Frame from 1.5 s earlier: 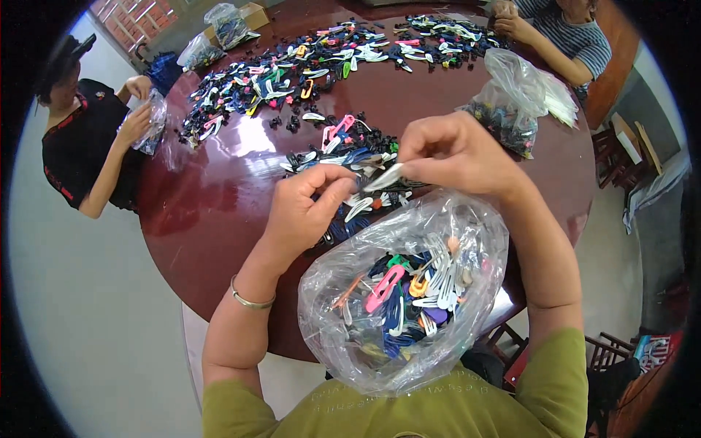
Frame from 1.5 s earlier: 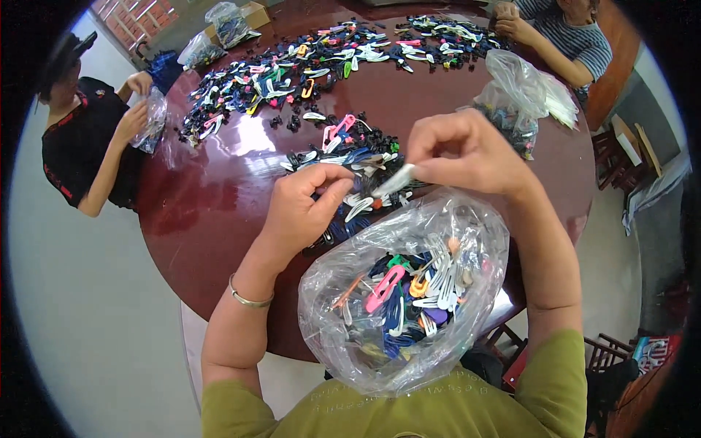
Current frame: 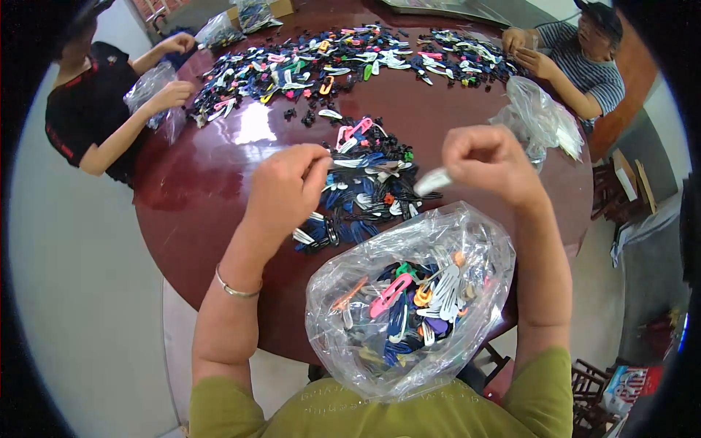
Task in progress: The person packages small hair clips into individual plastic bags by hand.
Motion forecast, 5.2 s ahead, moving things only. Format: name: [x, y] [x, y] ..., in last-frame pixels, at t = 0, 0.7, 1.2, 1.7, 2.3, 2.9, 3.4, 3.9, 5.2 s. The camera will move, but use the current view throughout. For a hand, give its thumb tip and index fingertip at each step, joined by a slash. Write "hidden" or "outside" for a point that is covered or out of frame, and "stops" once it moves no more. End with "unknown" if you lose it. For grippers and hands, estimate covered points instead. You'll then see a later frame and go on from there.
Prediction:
white snap hair clip: [433, 182] [447, 295] [447, 295] [447, 295] [447, 295] hidden hidden hidden hidden
white snap hair clip: hidden hidden hidden hidden hidden [380, 186] [394, 190] [436, 285] [436, 285]
left hand: [326, 160]/[323, 158] [322, 262]/[297, 188] [365, 234]/[333, 168] [365, 202]/[341, 160] [378, 192]/[372, 172] [375, 187]/[375, 185] [384, 189]/[387, 188] [351, 211]/[351, 195] [348, 190]/[341, 183]
right hand: [449, 176]/[453, 178] [462, 208]/[470, 187] [415, 212]/[422, 189] [399, 184]/[406, 185] [404, 178]/[410, 181] [426, 172]/[426, 160] [400, 199]/[396, 181] [428, 177]/[429, 170] [407, 216]/[398, 201]

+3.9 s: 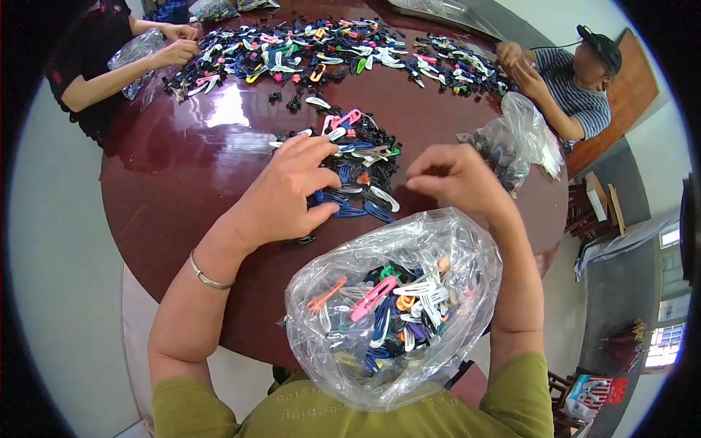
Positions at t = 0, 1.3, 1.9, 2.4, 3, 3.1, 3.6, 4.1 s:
blue snap hair clip: [348, 211] [348, 211] [379, 185] [398, 232] [422, 298] stops
navy snap hair clip: hidden hidden hidden hidden [368, 193] [375, 174] hidden hidden
left hand: [328, 206]/[331, 189] [327, 183]/[321, 176] [342, 207]/[335, 199] [339, 199]/[334, 193] [347, 200]/[342, 190] [343, 188]/[337, 175] [322, 170]/[307, 143] [334, 199]/[313, 142]
right hand: [413, 178]/[414, 171] [385, 217]/[378, 200] [381, 189]/[383, 184] [454, 221]/[457, 217] [381, 200]/[380, 193] [398, 175]/[398, 173] [408, 198]/[410, 187] [399, 205]/[405, 195]

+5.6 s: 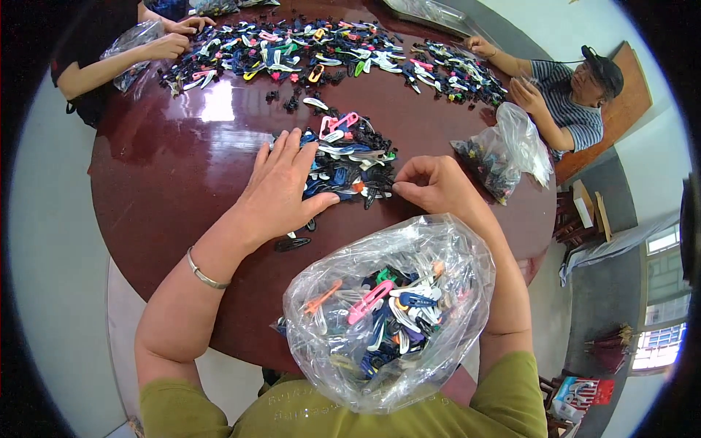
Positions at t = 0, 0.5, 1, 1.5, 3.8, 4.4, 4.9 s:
black snap hair clip: [384, 185] [395, 234] [408, 299] [408, 299] hidden hidden hidden
black snap hair clip: hidden hidden [371, 189] [409, 177] hidden hidden hidden
black snap hair clip: hidden hidden hidden hidden hidden [384, 187] [422, 252]
right hand: [400, 189]/[400, 187] [423, 199]/[423, 188] [384, 192]/[383, 180] [417, 177]/[413, 175] [382, 205]/[390, 201] [391, 194]/[396, 193] [437, 219]/[438, 206]

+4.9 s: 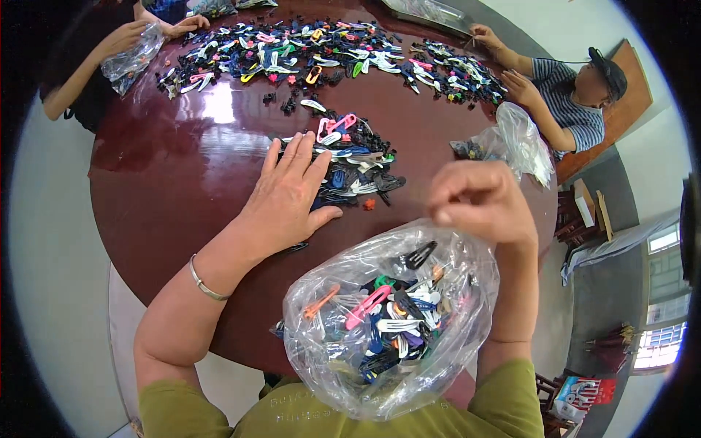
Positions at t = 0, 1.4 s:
black snap hair clip: [390, 183] [426, 257]
right hand: [434, 222]/[435, 209] [433, 258]/[423, 228]

